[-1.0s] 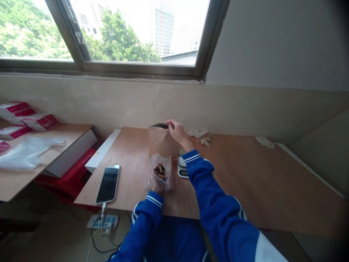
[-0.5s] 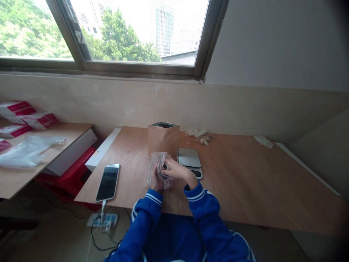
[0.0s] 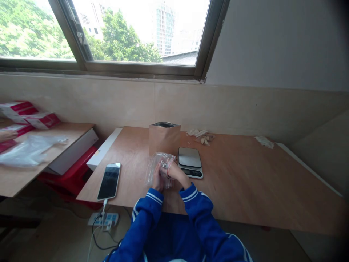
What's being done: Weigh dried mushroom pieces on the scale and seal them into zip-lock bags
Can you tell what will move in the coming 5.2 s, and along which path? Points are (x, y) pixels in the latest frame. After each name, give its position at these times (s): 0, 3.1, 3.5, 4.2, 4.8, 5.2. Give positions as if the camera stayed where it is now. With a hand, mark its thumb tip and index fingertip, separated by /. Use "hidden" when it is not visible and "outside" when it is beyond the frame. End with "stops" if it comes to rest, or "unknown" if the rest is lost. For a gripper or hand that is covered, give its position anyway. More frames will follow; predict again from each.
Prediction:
clear zip-lock bag: (162, 167) (161, 168) (161, 168) (165, 167) (170, 169) (160, 170)
bunch of dark dried mushroom pieces: hidden (177, 125) (166, 124) hidden hidden hidden
left hand: (161, 164)/(163, 160) (156, 162)/(164, 163) (157, 163)/(161, 162) (163, 163)/(165, 162) (164, 166)/(164, 169) (154, 168)/(148, 165)

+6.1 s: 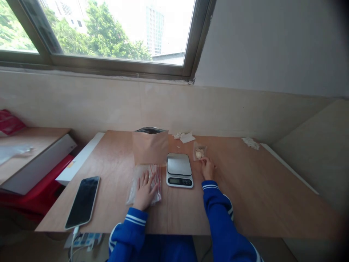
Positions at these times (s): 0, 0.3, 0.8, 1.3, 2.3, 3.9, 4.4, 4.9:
clear zip-lock bag: (200, 153) (202, 182) (166, 196) (160, 188) (165, 192) (150, 180) (148, 178) (147, 176)
small dried mushroom piece: hidden hidden hidden hidden hidden (156, 179) (156, 174) (149, 124)
left hand: (157, 185)/(154, 173) (173, 197)/(170, 177) (160, 184)/(160, 190) (165, 188)/(164, 192) (168, 198)/(167, 205) (144, 178)/(148, 174) unknown
right hand: (203, 160)/(201, 161) (208, 181)/(210, 178) (177, 190)/(179, 184) (167, 193)/(163, 196) (178, 190)/(179, 193) (147, 183)/(151, 171) (156, 175)/(156, 171) (150, 123)/(147, 121)

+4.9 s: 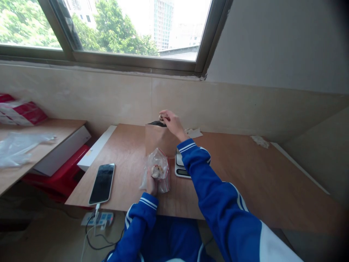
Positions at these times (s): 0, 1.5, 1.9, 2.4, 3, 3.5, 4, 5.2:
clear zip-lock bag: (158, 166) (158, 166) (158, 167) (158, 167) (159, 166) (158, 167) (159, 167) (167, 170)
pale dried mushroom pieces: (156, 172) (163, 169) (167, 159) (168, 121) (164, 126) (165, 129) (166, 120) hidden
left hand: (150, 166)/(158, 166) (152, 168)/(154, 169) (152, 167)/(154, 170) (152, 167)/(154, 171) (152, 167)/(154, 171) (152, 167)/(154, 170) (152, 167)/(154, 170) (158, 168)/(159, 170)
right hand: (163, 117)/(160, 115) (161, 170)/(161, 167) (170, 158)/(170, 155) (168, 122)/(167, 117) (166, 125)/(165, 128) (167, 126)/(168, 122) (167, 118)/(165, 116) (176, 156)/(177, 152)

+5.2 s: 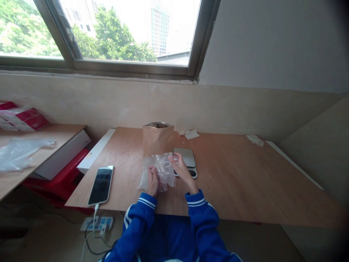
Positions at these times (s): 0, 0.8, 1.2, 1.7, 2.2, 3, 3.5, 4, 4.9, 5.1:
clear zip-lock bag: (162, 169) (162, 176) (157, 173) stops
left hand: (155, 167)/(156, 170) (157, 165)/(155, 170) (149, 169)/(142, 161) (165, 179)/(161, 168) (163, 170)/(160, 160) (158, 132)/(159, 133) (160, 131)/(159, 132) (161, 134)/(161, 135) (189, 157)/(190, 158) (177, 135)/(179, 133)
right hand: (171, 155)/(173, 152) (172, 163)/(170, 163) (194, 175)/(188, 171) (193, 178)/(188, 173) (206, 180)/(202, 174) (201, 176)/(195, 173) (209, 178)/(204, 175) stops

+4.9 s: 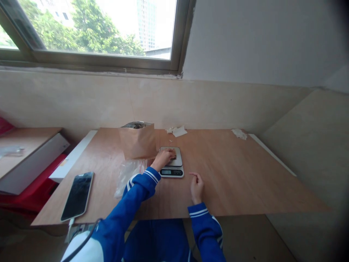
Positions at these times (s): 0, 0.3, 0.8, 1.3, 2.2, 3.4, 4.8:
brown kraft paper pouch: (139, 141) (139, 141) (139, 141) (142, 148) (140, 142) stops
round pale dried mushroom piece: hidden hidden hidden hidden (139, 127) (169, 152) (167, 158)
left hand: (175, 157)/(176, 158) (160, 135)/(163, 132) (142, 135)/(145, 137) (137, 144)/(148, 141) (138, 133)/(140, 124) (171, 159)/(168, 151) (131, 126)/(132, 123)

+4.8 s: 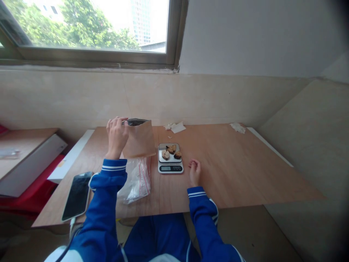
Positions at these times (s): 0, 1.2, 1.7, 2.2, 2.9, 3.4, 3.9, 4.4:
brown kraft paper pouch: (139, 139) hidden (141, 148) (137, 140) stops
dark-stemmed dried mushroom piece: (178, 155) (192, 160) (197, 163) (196, 163) stops
small tan dried mushroom piece: hidden hidden hidden (134, 124) (176, 160) stops
right hand: (193, 162)/(192, 161) (190, 160)/(193, 157) (195, 162)/(198, 160) (195, 163)/(197, 160) (180, 161)/(178, 159) (180, 155)/(180, 154) (188, 168)/(185, 167) (189, 169)/(185, 167)

